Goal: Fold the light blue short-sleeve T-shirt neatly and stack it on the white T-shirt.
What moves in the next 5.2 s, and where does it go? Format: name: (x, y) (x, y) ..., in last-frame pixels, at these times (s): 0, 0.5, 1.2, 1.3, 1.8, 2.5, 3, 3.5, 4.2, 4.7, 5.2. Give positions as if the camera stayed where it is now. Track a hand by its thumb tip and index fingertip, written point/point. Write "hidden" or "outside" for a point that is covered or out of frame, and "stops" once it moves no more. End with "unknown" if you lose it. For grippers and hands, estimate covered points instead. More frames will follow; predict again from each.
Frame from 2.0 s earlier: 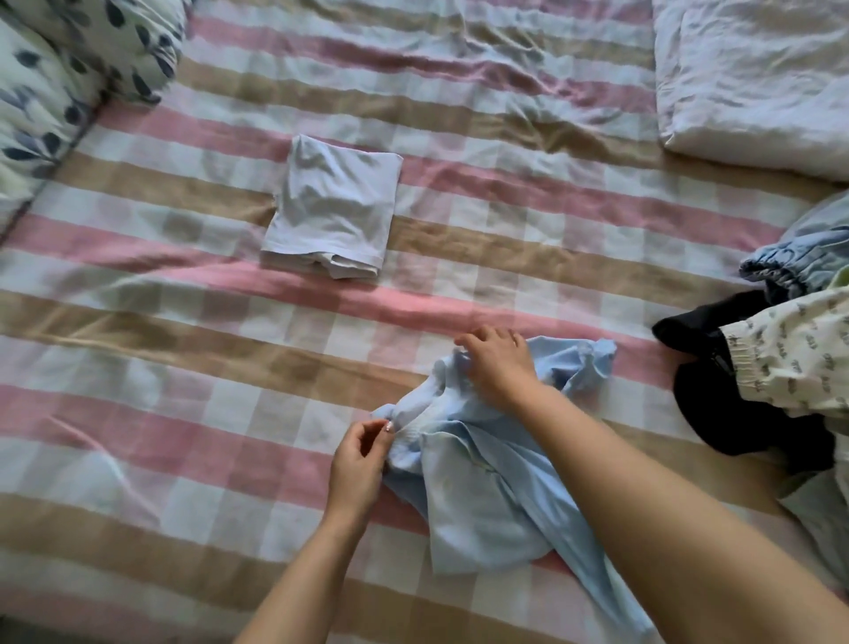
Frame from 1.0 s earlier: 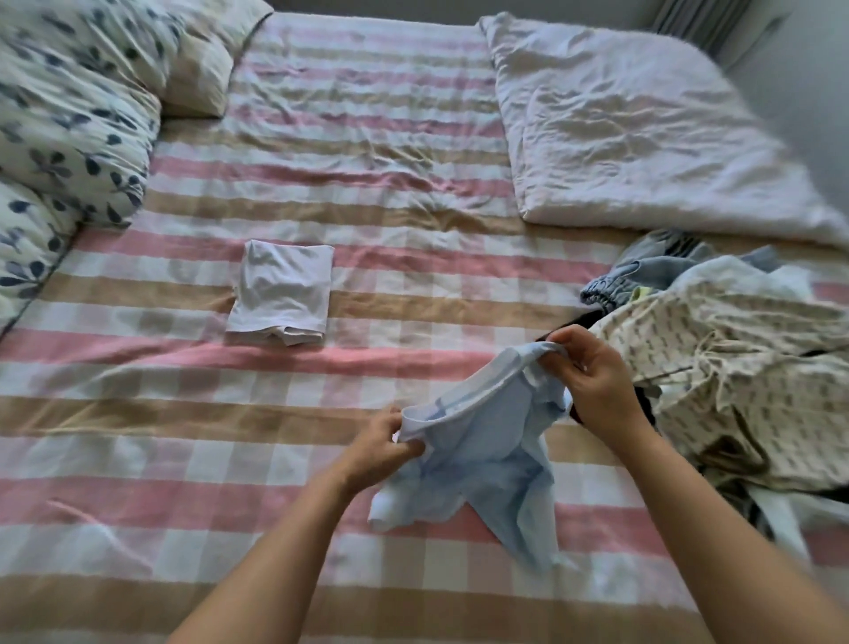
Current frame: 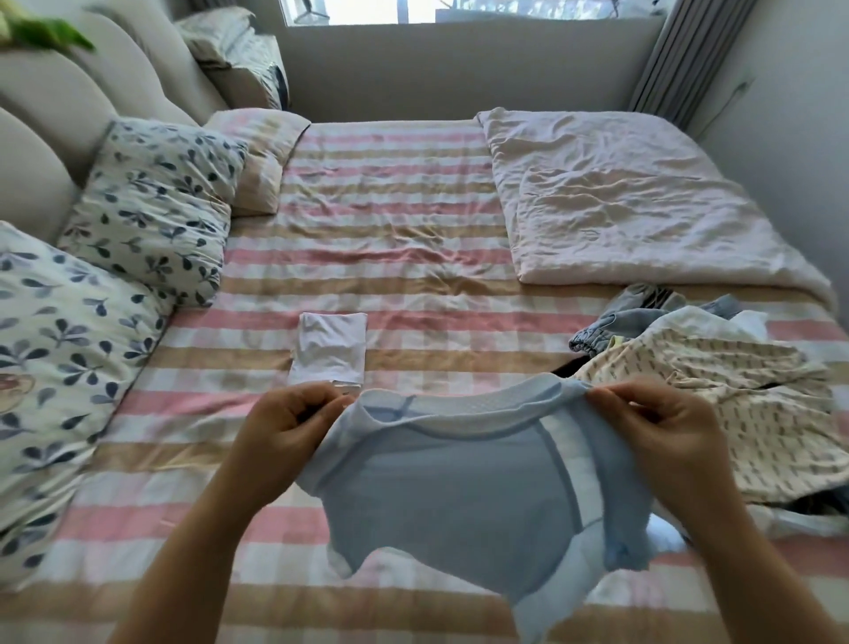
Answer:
light blue short-sleeve T-shirt: (471, 498) (417, 521) (424, 450) (426, 444) (428, 441) (442, 446) (444, 435) (444, 442) (415, 439) (415, 429) (427, 425)
left hand: (355, 398)/(356, 426) (333, 433)/(330, 454) (368, 372)/(362, 383) (375, 365)/(367, 375) (394, 364)/(384, 370) (501, 388)/(505, 384) (498, 385)/(501, 384) (464, 379)/(465, 368) (351, 413)/(340, 415) (327, 378)/(317, 377) (315, 384)/(323, 389)
right hand: (590, 397)/(578, 393) (507, 444)/(497, 446) (469, 375)/(473, 381) (465, 369)/(468, 375) (478, 375)/(486, 383) (535, 397)/(535, 400) (508, 402)/(511, 401) (517, 402)/(516, 384) (384, 376)/(393, 355) (392, 356)/(397, 356) (350, 380)/(356, 372)

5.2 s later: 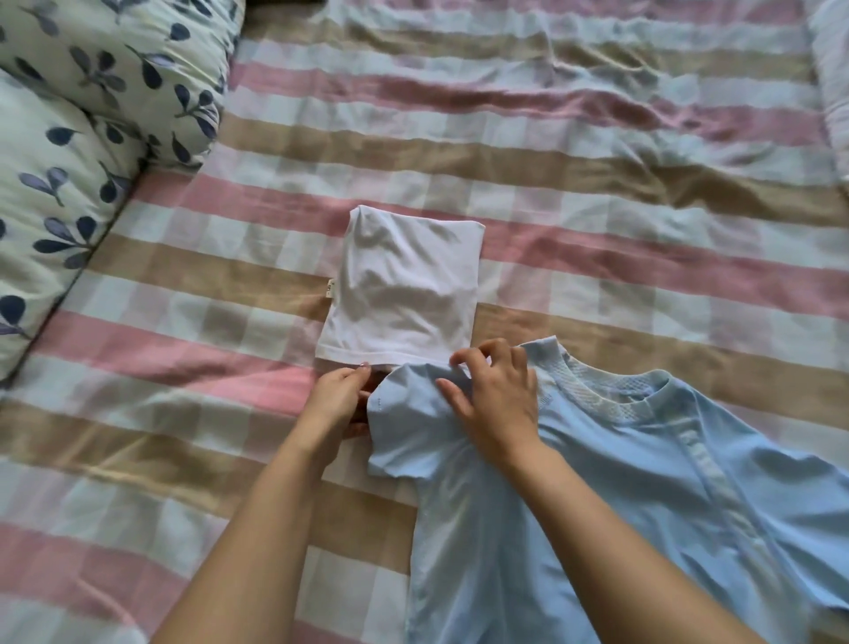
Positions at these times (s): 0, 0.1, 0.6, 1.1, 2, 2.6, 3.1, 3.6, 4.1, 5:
light blue short-sleeve T-shirt: (610, 531) (603, 531) (592, 528) (620, 536) (635, 558) (611, 513) (662, 537) (655, 579) (588, 539) outside
left hand: (370, 366)/(384, 380) (387, 367)/(389, 378) (369, 376)/(349, 358) (448, 410)/(450, 381) (506, 353)/(485, 353) (829, 477)/(832, 440) (846, 495)/(830, 491) (651, 468)/(648, 427) (500, 394)/(493, 368) (508, 462)/(490, 460)
right hand: (441, 373)/(453, 355) (444, 366)/(453, 355) (452, 377)/(448, 354) (465, 402)/(445, 402) (523, 454)/(538, 408) outside outside (743, 532)/(733, 505) (684, 433)/(708, 420) (843, 543)/outside

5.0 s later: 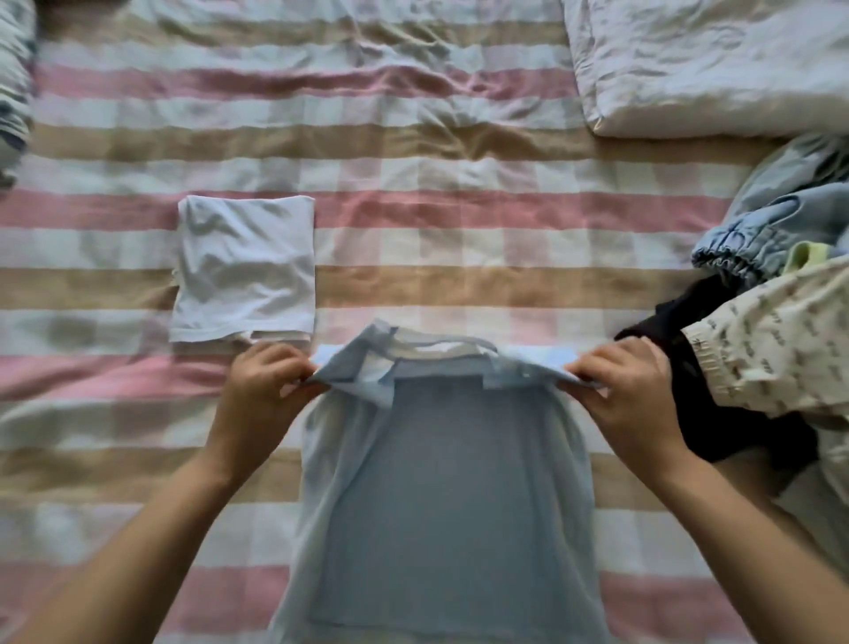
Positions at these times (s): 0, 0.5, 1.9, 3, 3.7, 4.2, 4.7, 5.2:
light blue short-sleeve T-shirt: (444, 485) (443, 508) (445, 534) (403, 533) (411, 570) (380, 533) (381, 534) (377, 548)
left hand: (328, 378)/(313, 380) (305, 608)/(304, 608) (299, 451)/(293, 461) (617, 508)/(573, 471) (464, 519)/(487, 489) (280, 501)/(282, 478) (297, 599)/(285, 641) (295, 603)/(293, 598)
right hand: (555, 373)/(573, 381) (575, 607)/(568, 608) (582, 443)/(590, 460) (579, 619)/(608, 628) outside outside (405, 590)/(415, 589) (413, 593)/(412, 595)

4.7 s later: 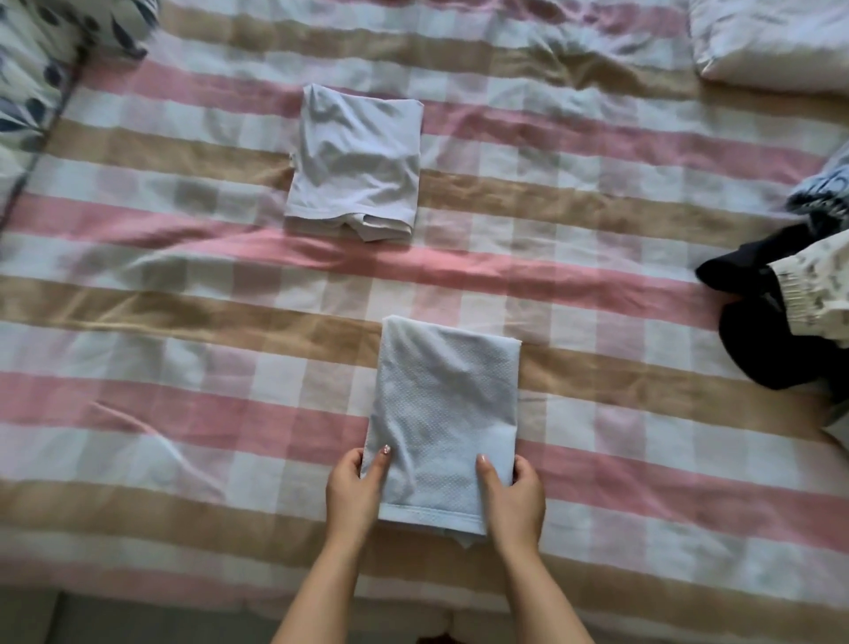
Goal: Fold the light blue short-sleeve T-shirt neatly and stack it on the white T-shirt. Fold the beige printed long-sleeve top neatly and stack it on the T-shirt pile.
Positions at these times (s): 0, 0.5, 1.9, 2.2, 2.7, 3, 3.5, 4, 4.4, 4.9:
light blue short-sleeve T-shirt: (444, 425) (450, 426) (373, 190) (370, 194) (372, 197) (368, 187) (348, 166) stops
left hand: (387, 448)/(377, 477) (402, 436)/(399, 433) (320, 176)/(314, 181) (322, 103)/(313, 122) (302, 98)/(286, 61) (308, 190)/(296, 160) (492, 288)/(493, 277) outside outside outside
right hand: (481, 456)/(488, 458) (504, 444)/(501, 447) (393, 199)/(409, 200) (400, 163)/(407, 163) (420, 119)/(429, 94) (394, 230)/(408, 192) (586, 322)/(574, 309) outside outside outside

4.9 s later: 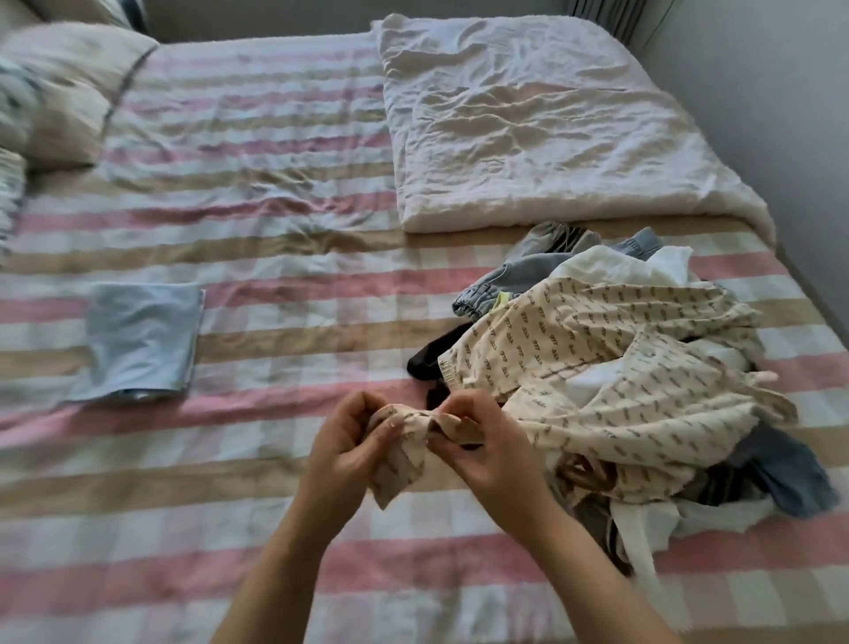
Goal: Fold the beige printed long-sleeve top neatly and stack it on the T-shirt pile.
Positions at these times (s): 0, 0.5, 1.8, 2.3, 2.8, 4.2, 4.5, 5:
beige printed long-sleeve top: (624, 418) (462, 480) (374, 531) (303, 513) (250, 568) (233, 497) (260, 457) (273, 451)
left hand: (398, 416)/(395, 423) (191, 398)/(200, 374) (193, 528)/(190, 489) (167, 534)/(138, 509) outside (157, 375)/(156, 388) (203, 345)/(198, 356) (285, 379)/(292, 372)
right hand: (424, 436)/(435, 411) (285, 418)/(279, 435) (72, 539)/(85, 532) (148, 505)/(153, 490) (267, 473)/(251, 507) (313, 365)/(322, 372) (322, 331)/(336, 335) (364, 370)/(369, 369)

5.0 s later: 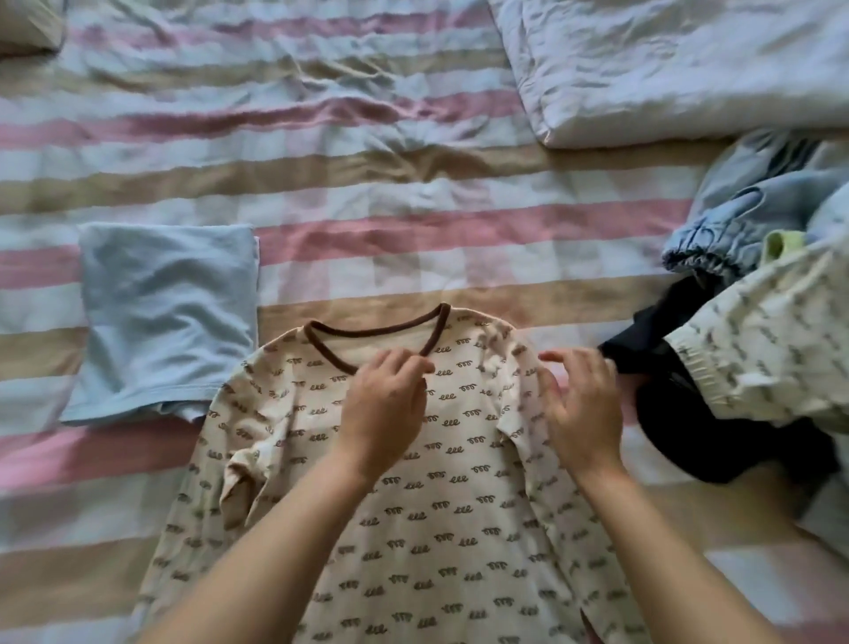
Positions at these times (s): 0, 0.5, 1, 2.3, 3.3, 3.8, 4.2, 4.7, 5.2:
beige printed long-sleeve top: (418, 505) (431, 523) (445, 501) (388, 507) (363, 480) (388, 482) (321, 496) (326, 506) (388, 506)
left hand: (413, 381)/(425, 369) (564, 406)/(569, 387) (589, 361)/(577, 358) (164, 617)/(143, 607) outside outside outside (49, 489)/(45, 446) (268, 391)/(272, 370)
right hand: (544, 363)/(542, 360) (636, 549)/(658, 549) (775, 524)/(790, 537) (212, 475)/(208, 468) (207, 381)/(210, 355) (77, 575)/(66, 541) outside (215, 433)/(202, 456) (483, 379)/(478, 386)

